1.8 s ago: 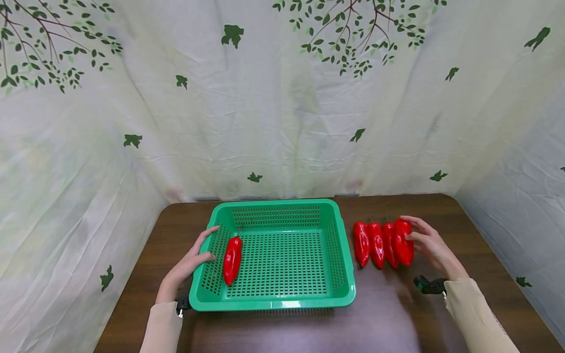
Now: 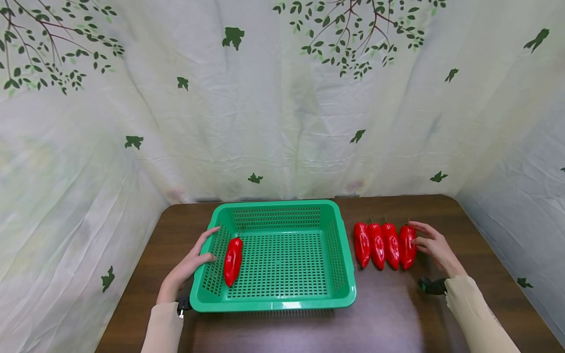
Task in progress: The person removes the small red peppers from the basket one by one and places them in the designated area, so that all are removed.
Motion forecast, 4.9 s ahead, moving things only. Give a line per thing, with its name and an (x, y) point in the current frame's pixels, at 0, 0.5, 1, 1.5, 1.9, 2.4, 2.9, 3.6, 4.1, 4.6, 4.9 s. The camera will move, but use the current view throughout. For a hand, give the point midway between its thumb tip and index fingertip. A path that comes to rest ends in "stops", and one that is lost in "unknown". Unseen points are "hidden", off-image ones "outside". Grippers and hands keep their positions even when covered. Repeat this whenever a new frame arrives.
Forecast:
right hand: (403, 229) (406, 225) (393, 220) (378, 216) (365, 215) (346, 214) (323, 214) (284, 216) (269, 222) (260, 225) (255, 227)

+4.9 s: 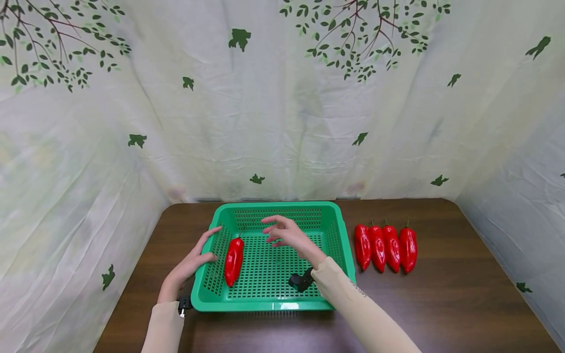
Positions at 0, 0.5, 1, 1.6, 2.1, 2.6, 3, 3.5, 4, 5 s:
right hand: (257, 227) (250, 231) (240, 235) (235, 241) (231, 245) (228, 248) (225, 250) (223, 250) (221, 249) (225, 243)

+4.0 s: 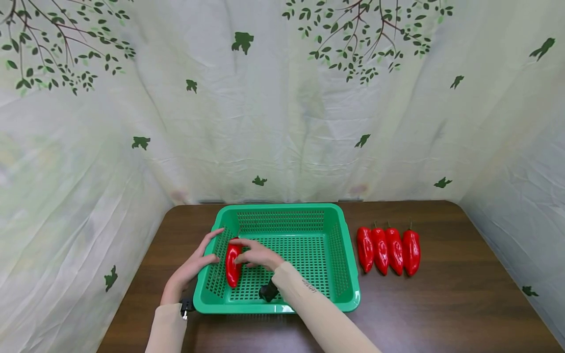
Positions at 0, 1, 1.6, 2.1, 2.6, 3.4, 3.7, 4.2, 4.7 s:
small red pepper: (233, 264) (240, 256) (238, 262) (252, 263) (252, 266) (251, 265) (251, 266) (251, 257) (251, 254)
right hand: (223, 251) (228, 244) (233, 242) (236, 252) (232, 258) (234, 260) (234, 260) (235, 249) (237, 244)

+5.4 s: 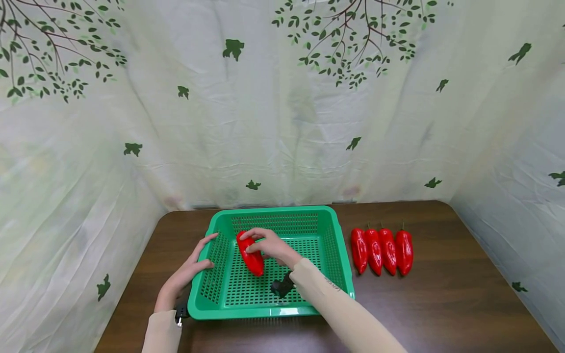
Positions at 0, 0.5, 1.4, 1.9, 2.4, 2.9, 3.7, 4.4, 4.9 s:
small red pepper: (251, 254) (259, 249) (280, 239) (289, 236) (300, 235) (311, 233) (331, 230) (350, 231) (365, 231)
right hand: (236, 243) (244, 238) (266, 228) (276, 225) (288, 223) (300, 220) (321, 217) (340, 218) (355, 218)

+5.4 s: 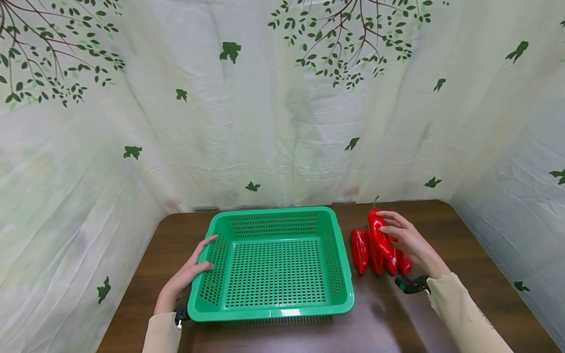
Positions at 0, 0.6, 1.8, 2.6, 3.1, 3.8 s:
small red pepper: (380, 233) (397, 235) (422, 250) (419, 253) stops
right hand: (370, 219) (388, 221) (413, 234) (410, 240) stops

